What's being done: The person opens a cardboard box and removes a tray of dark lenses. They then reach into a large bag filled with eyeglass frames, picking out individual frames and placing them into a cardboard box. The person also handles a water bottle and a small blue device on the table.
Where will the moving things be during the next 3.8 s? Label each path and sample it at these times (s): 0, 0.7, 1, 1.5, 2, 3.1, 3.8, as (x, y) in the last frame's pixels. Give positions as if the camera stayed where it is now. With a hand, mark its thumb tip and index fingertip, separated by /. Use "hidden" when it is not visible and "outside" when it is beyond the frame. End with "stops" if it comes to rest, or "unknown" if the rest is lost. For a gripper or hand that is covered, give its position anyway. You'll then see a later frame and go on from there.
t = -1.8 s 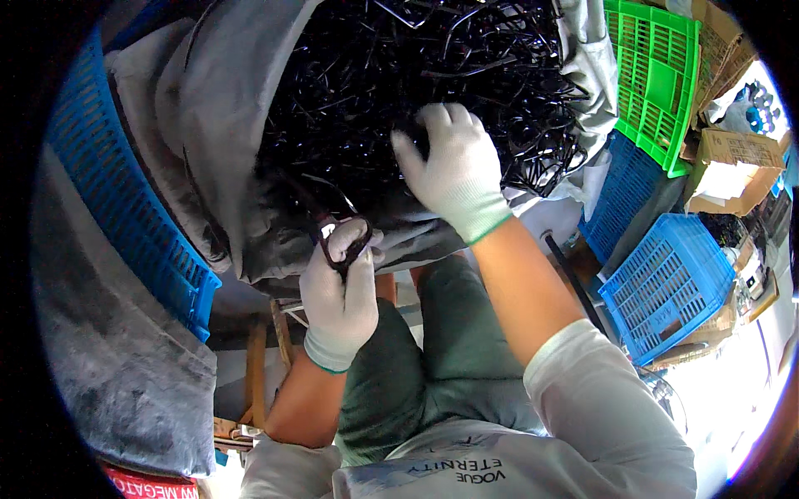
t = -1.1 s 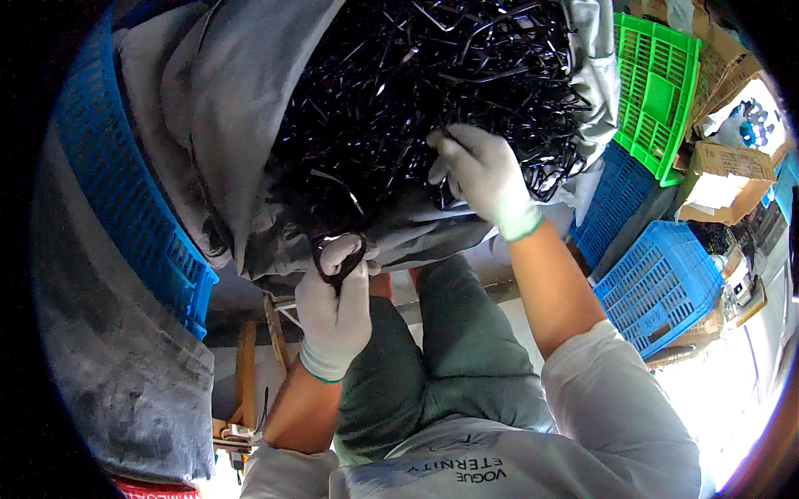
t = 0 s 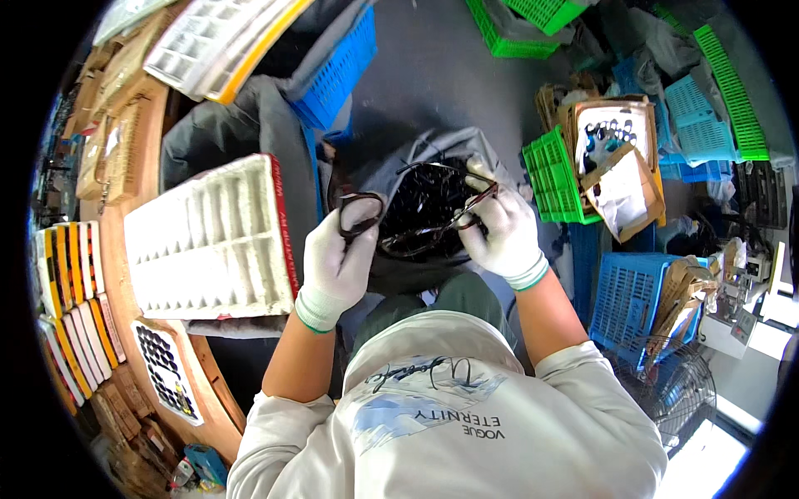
dark eyeglass frame: (357, 215) (382, 303) (353, 298) (399, 325) (487, 309) (475, 321) (243, 268)
dark eyeglass frame: (443, 218) (386, 284) (362, 304) (406, 327) (496, 305) (485, 312) (246, 271)
left hand: (363, 230)/(375, 208) (434, 328)/(422, 284) (414, 307)/(392, 269) (463, 358)/(431, 291) (500, 337)/(490, 320) (495, 343)/(464, 293) (300, 231)/(262, 217)
right hand: (467, 220)/(476, 209) (408, 244)/(411, 239) (454, 288)/(417, 299) (500, 307)/(491, 254) (487, 339)/(474, 304) (484, 332)/(469, 311) (514, 331)/(516, 329)

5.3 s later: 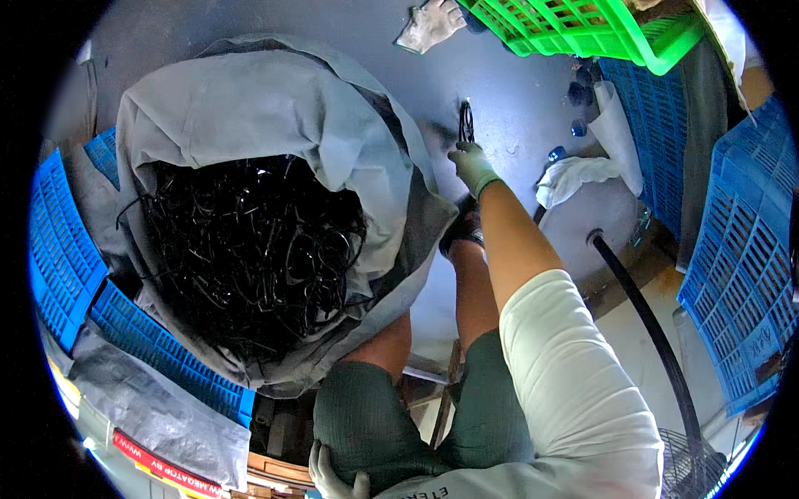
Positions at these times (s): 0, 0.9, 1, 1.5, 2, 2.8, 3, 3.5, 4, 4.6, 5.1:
left hand: (367, 471)/(322, 445) (319, 432)/(317, 410) (319, 413)/(317, 396) (304, 493)/(295, 445) (309, 333)/(299, 309) unknown
right hand: (452, 156)/(454, 146) outside outside/(551, 457) unknown

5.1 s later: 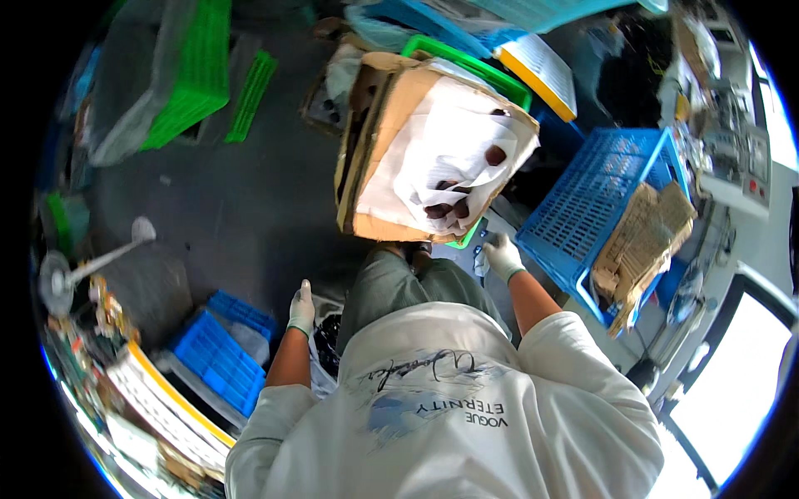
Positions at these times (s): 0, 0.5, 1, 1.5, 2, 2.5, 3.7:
stack of white foam trays with yellow edge: (169, 405) (169, 405) (169, 405) (169, 405) (169, 405) (169, 405) (196, 451)
left hand: (307, 277)/(314, 285) (322, 299)/(327, 302) (297, 322)/(305, 323) (320, 347)/(325, 345) (222, 340)/(233, 339) (255, 322)/(266, 318) (248, 365)/(257, 359)
right hand: (485, 244)/(499, 234) (481, 259)/(484, 251) (479, 260)/(480, 255) (395, 231)/(396, 225) (235, 190)/(244, 184) (143, 229)/(148, 227) (150, 408)/(161, 414)

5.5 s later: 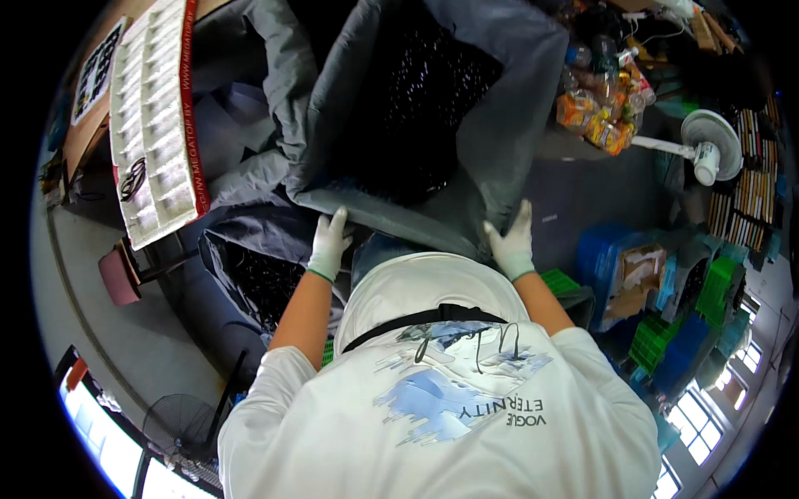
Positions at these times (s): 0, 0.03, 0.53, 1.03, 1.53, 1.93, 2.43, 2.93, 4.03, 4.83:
blue crate with gray cloth liner: (418, 119) (420, 123) (416, 137) (420, 115) (433, 94) (424, 141) (444, 217) (616, 330) (577, 420) (597, 375)
left hand: (341, 207)/(338, 208) (341, 205)/(338, 206) (329, 199)/(324, 200) (332, 207)/(328, 203) (375, 226)/(368, 231) (313, 246)/(319, 247) (287, 228)/(286, 227) (605, 259)/(582, 216) (649, 367)/(654, 353) (350, 288)/(351, 289)
right hand: (488, 226)/(525, 199) (488, 221)/(526, 194) (420, 177)/(422, 164) (433, 127)/(436, 119) outside (536, 76)/(538, 68) (577, 262)/(576, 252) (650, 404)/(652, 393) (542, 491)/(544, 492) (533, 310)/(534, 300)

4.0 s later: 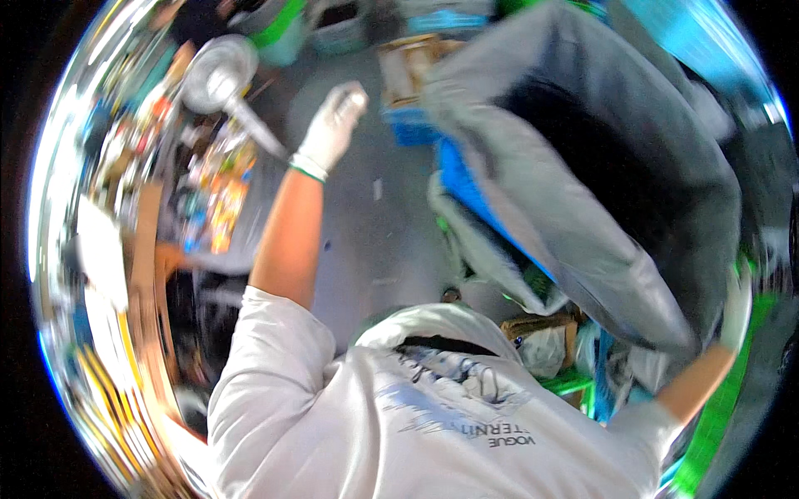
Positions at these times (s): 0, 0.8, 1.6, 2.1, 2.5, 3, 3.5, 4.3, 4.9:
dark eyeglass frame: (238, 488) (238, 488) (238, 488) (238, 488) (238, 488) (213, 477) hidden hidden hidden
dark eyeglass frame: (238, 488) (238, 488) (238, 488) (238, 488) (238, 488) (212, 475) hidden hidden hidden
blue crate with gray cloth liner: (587, 181) (617, 84) (617, 84) (617, 84) (617, 84) (617, 84) (617, 84) (617, 84) hidden
left hand: (359, 113)/(356, 103) (327, 426)/(336, 423) (345, 406)/(358, 403) (392, 432)/(395, 427) (406, 415)/(410, 412) (374, 410)/(380, 406) (384, 423)/(394, 415) (437, 389)/(441, 382) (474, 460)/(475, 453)
right hand: (729, 269)/(738, 254) (268, 343)/(265, 339) (226, 343)/(227, 342) (261, 431)/(263, 429) (239, 471)/(237, 470) (206, 464)/(206, 466) (206, 355)/(199, 346) (300, 408)/(299, 404) (339, 442)/(338, 437)

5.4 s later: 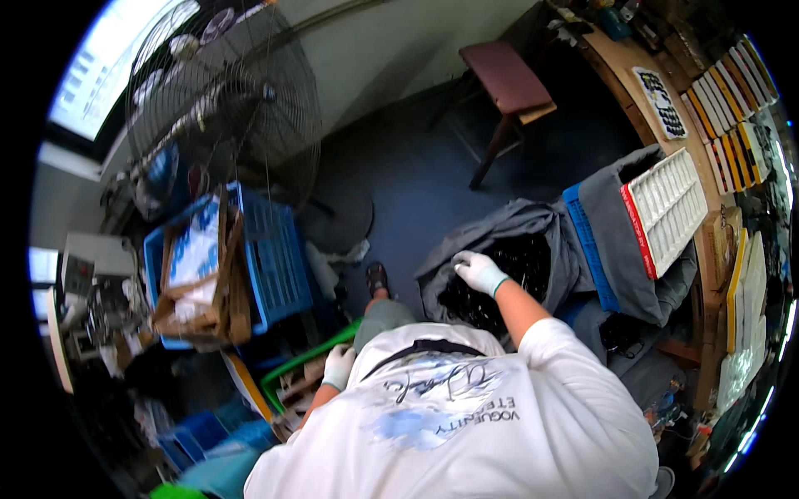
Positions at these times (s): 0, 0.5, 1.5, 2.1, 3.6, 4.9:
wooden stool with maroon seat: (506, 79) (506, 79) (506, 79) (488, 65) hidden hidden
drink bottle with yellow cap: hidden hidden (620, 3) (620, 3) (621, 6) (642, 37)
left hand: (351, 347)/(348, 345) (313, 311)/(315, 312) (468, 114)/(460, 114) (503, 101)/(493, 100) (621, 8)/outside (631, 60)/(630, 54)
right hand: (459, 267)/(459, 260) (499, 320)/(497, 321) (558, 189)/(562, 189) (598, 156)/(599, 158) (640, 71)/(638, 72) (647, 61)/(652, 61)

